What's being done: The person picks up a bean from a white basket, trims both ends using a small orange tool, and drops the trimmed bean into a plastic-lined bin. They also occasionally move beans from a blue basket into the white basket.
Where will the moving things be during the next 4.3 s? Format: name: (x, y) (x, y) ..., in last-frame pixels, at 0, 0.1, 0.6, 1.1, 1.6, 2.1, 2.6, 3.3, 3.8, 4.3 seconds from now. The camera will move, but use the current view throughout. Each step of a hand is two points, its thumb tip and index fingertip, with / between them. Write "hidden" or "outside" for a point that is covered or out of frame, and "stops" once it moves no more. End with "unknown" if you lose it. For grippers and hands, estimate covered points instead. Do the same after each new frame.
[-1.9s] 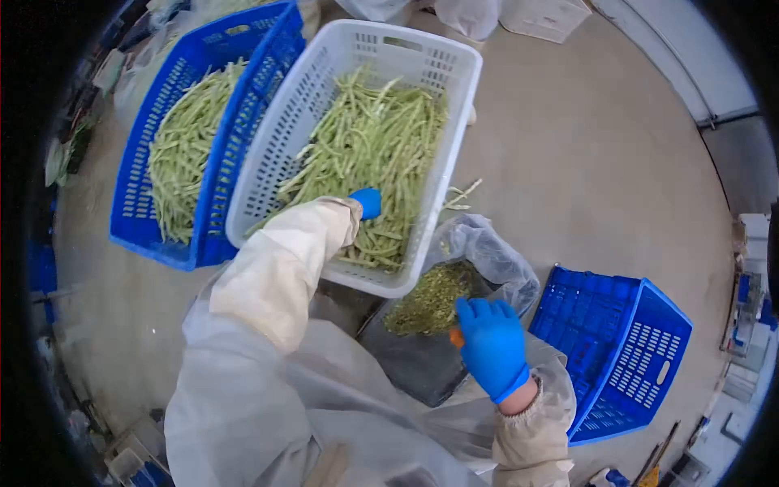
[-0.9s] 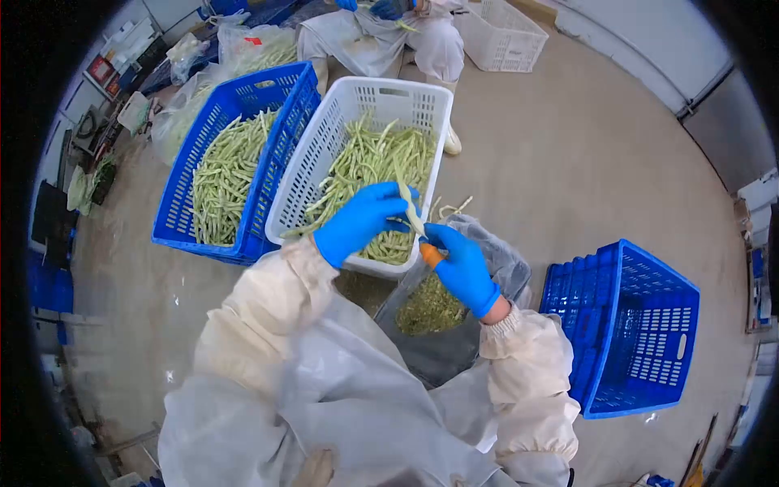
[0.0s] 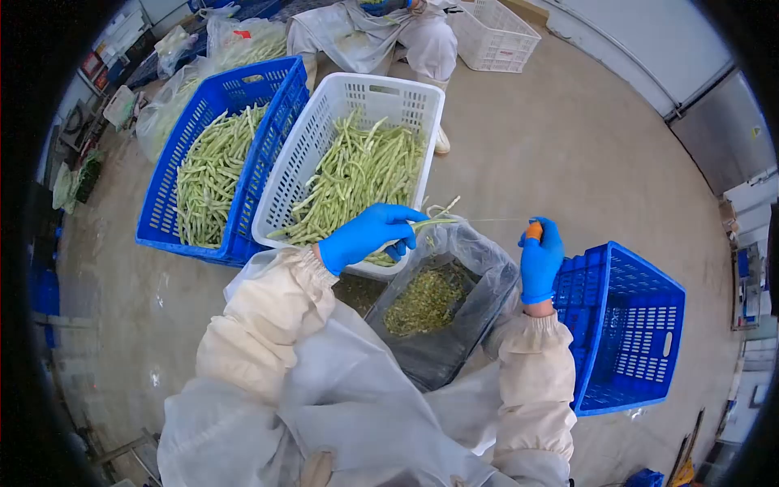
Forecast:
small orange cutting tool: (533, 231) (515, 240) (456, 256) (453, 302) (441, 285) (444, 280) (438, 247) (442, 256) (476, 253) (456, 256)
green bean: (416, 226) (414, 227) (419, 237) (214, 133) hidden hidden hidden hidden hidden hidden
green bean: hidden hidden hidden hidden hidden hidden (403, 191) (423, 207) (426, 237) (415, 237)
left hand: (412, 232)/(427, 225) (412, 231)/(424, 224) (418, 239)/(426, 229) (209, 132)/(216, 129) (371, 216)/(372, 216) (379, 194)/(376, 188) (418, 194)/(416, 200) (430, 196)/(440, 201) (425, 240)/(435, 238) (417, 240)/(421, 240)
right hand: (522, 232)/(526, 222) (518, 242)/(524, 231) (459, 255)/(451, 238) (454, 298)/(453, 295) (446, 280)/(444, 259) (451, 283)/(446, 267) (431, 242)/(435, 228) (443, 255)/(441, 237) (473, 247)/(478, 227) (456, 253)/(454, 242)

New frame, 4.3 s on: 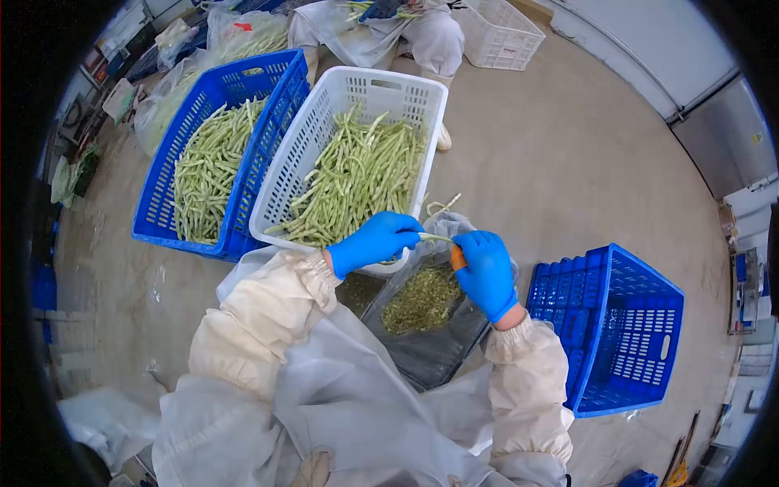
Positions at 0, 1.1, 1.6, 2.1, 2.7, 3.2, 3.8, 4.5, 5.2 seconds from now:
small orange cutting tool: (458, 257) (446, 281) (444, 271) (433, 247) (408, 276) (516, 244) (478, 241) (468, 264) (443, 277)
green bean: hidden hidden hidden (398, 178) (413, 204) (406, 232) (421, 233) (414, 246) (419, 254)
left hand: (418, 240)/(422, 240) (368, 220)/(366, 218) (372, 204)/(361, 208) (409, 190)/(407, 194) (425, 198)/(423, 209) (395, 236)/(405, 234) (412, 242)/(418, 240) (413, 250)/(425, 249) (417, 252)/(429, 258)
right hand: (458, 253)/(456, 243) (452, 278)/(452, 265) (450, 269)/(447, 261) (429, 242)/(431, 228) (407, 272)/(409, 262) (519, 245)/(521, 228) (473, 234)/(469, 230) (458, 254)/(451, 253) (435, 272)/(430, 267)

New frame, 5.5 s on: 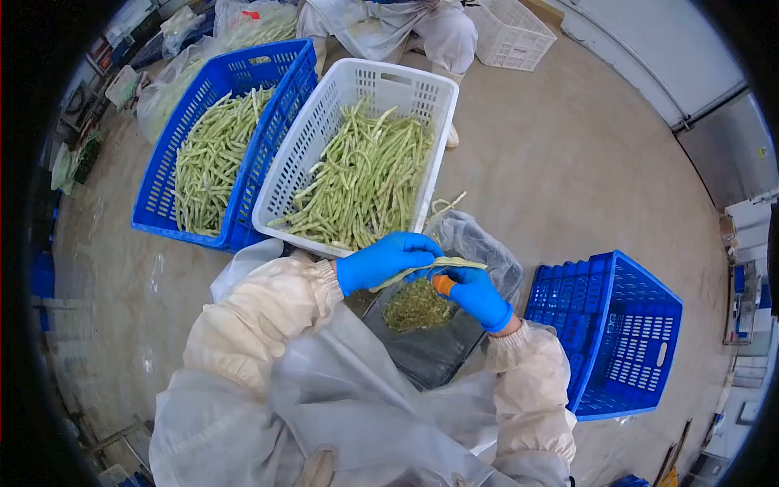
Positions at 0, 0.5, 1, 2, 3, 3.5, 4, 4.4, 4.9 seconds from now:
small orange cutting tool: (443, 285) (417, 327) (443, 305) (435, 256) (553, 228) (481, 261) (473, 260) (485, 236) (464, 261)
green bean: (428, 264) (388, 200) hidden hidden hidden hidden hidden hidden hidden
green bean: hidden hidden hidden (384, 154) (423, 215) (429, 244) (422, 237) (433, 232) hidden
left hand: (432, 258)/(441, 262) (389, 176)/(400, 182) (342, 170)/(340, 167) (387, 174)/(386, 181) (424, 222)/(433, 222) (422, 253)/(432, 246) (420, 241)/(421, 237) (430, 236)/(437, 237) (276, 132)/(268, 114)
right hand: (438, 280)/(428, 273) (419, 325)/(416, 322) (447, 304)/(452, 299) (431, 258)/(433, 248) (539, 230)/(544, 222) (479, 259)/(474, 238) (469, 256)/(469, 246) (477, 232)/(469, 230) (472, 290)/(475, 288)

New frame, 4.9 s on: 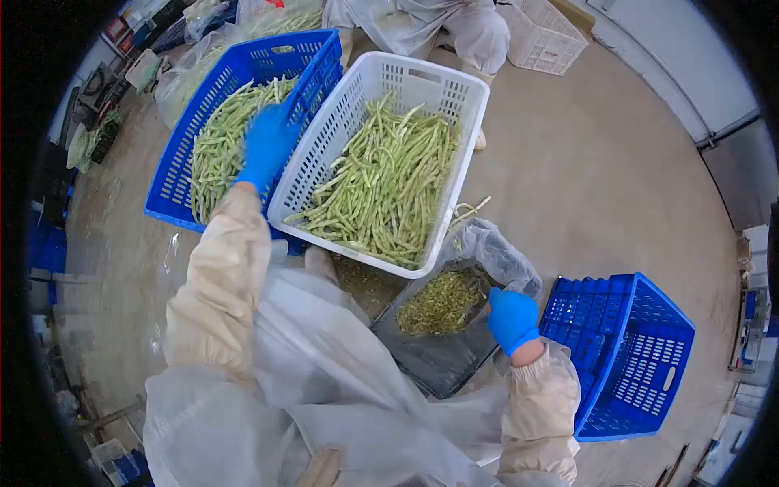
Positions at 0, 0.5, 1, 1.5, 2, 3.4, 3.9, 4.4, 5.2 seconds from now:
small orange cutting tool: (487, 279) (466, 298) (472, 267) (469, 280) (625, 281) (473, 318) (463, 307) (463, 280) (521, 248)
green bean: hidden hidden (423, 153) (455, 188) (446, 255) hidden hidden hidden hidden
green bean: hidden hidden hidden hidden hidden hidden hidden (401, 152) (469, 223)
left hand: (296, 126)/(288, 108) (408, 221)/(401, 220) (434, 172)/(432, 178) (461, 197)/(468, 191) (430, 263)/(439, 266) (333, 140)/(333, 129) (401, 238)/(403, 237) (403, 159)/(409, 163) (459, 225)/(466, 211)
right hand: (491, 305)/(494, 304) (472, 293)/(475, 281) (473, 259)/(478, 247) (467, 276)/(469, 263) (616, 279)/(619, 274) (480, 314)/(481, 315) (470, 301)/(472, 297) (460, 278)/(463, 263) (517, 240)/(510, 229)

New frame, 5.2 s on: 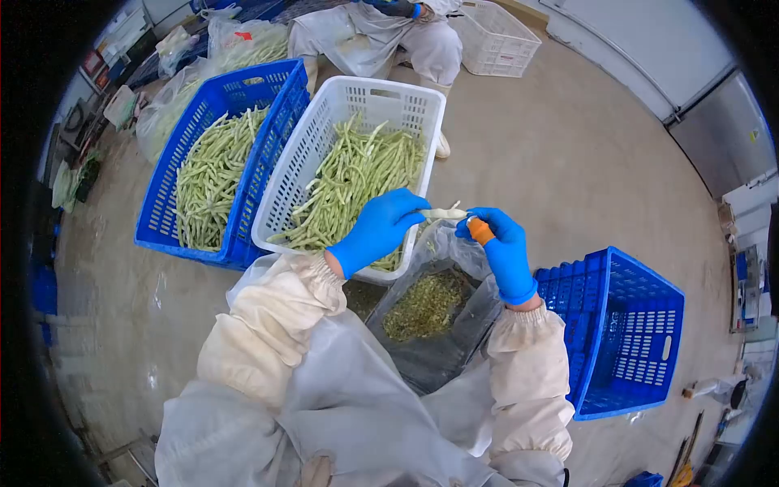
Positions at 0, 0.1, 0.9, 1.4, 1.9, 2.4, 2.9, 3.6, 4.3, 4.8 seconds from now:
small orange cutting tool: (480, 230) (479, 233) (497, 247) (453, 279) (439, 263) (527, 242) (460, 295) (441, 261) (455, 249) (412, 289)
green bean: (428, 214) (430, 215) (453, 237) (424, 189) (428, 203) (382, 220) hidden hidden hidden hidden
green bean: hidden hidden hidden hidden hidden hidden hidden (383, 178) (397, 179) (409, 218)
left hand: (420, 218)/(425, 205) (420, 217)/(427, 204) (457, 235)/(465, 238) (415, 170)/(436, 170) (417, 182)/(429, 184) (378, 225)/(391, 215) (345, 219)/(351, 217) (371, 156)/(379, 164) (365, 152)/(382, 151) (419, 192)/(429, 193)
right hand: (474, 223)/(467, 215) (474, 227)/(467, 220) (494, 237)/(483, 235) (452, 279)/(460, 272) (440, 266)/(446, 254) (521, 242)/(527, 233) (463, 293)/(470, 290) (441, 254)/(445, 239) (451, 242)/(441, 239) (413, 291)/(407, 275)

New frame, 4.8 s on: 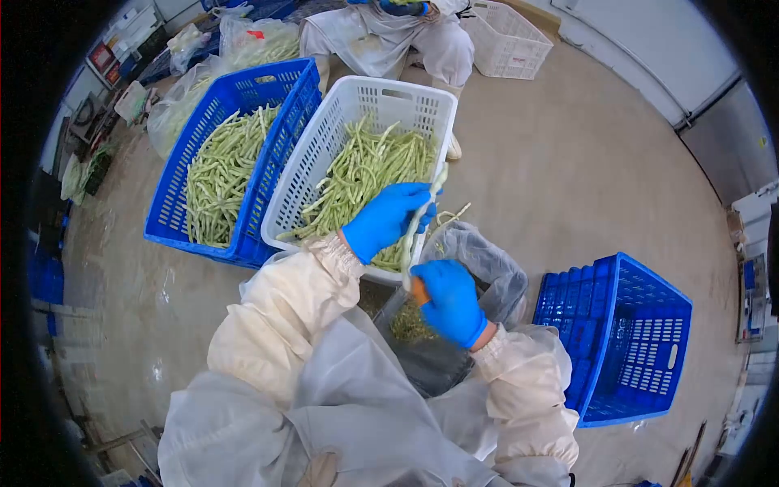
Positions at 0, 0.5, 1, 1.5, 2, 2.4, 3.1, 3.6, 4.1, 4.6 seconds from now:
small orange cutting tool: (419, 290) (508, 257) (472, 264) (476, 280) (451, 289) (453, 286) (473, 246) (412, 294) (490, 256) (478, 247)
green bean: (417, 219) (399, 253) (413, 246) (231, 146) hidden hidden hidden hidden hidden hidden
green bean: hidden hidden hidden hidden hidden hidden (414, 202) (414, 228) (423, 238) (422, 255)
left hand: (428, 193)/(439, 194) (421, 245)/(429, 253) (424, 251)/(431, 250) (216, 128)/(225, 122) (362, 237)/(369, 236) (384, 234)/(382, 235) (393, 173)/(407, 172) (435, 197)/(437, 207) (434, 226)/(443, 240) (435, 236)/(446, 240)
right hand: (419, 292)/(414, 276) (506, 253)/(508, 242) (467, 258)/(466, 251) (475, 276)/(478, 277) (452, 285)/(461, 281) (459, 285)/(463, 280) (468, 244)/(473, 223) (420, 291)/(415, 279) (492, 245)/(493, 228) (472, 238)/(469, 231)

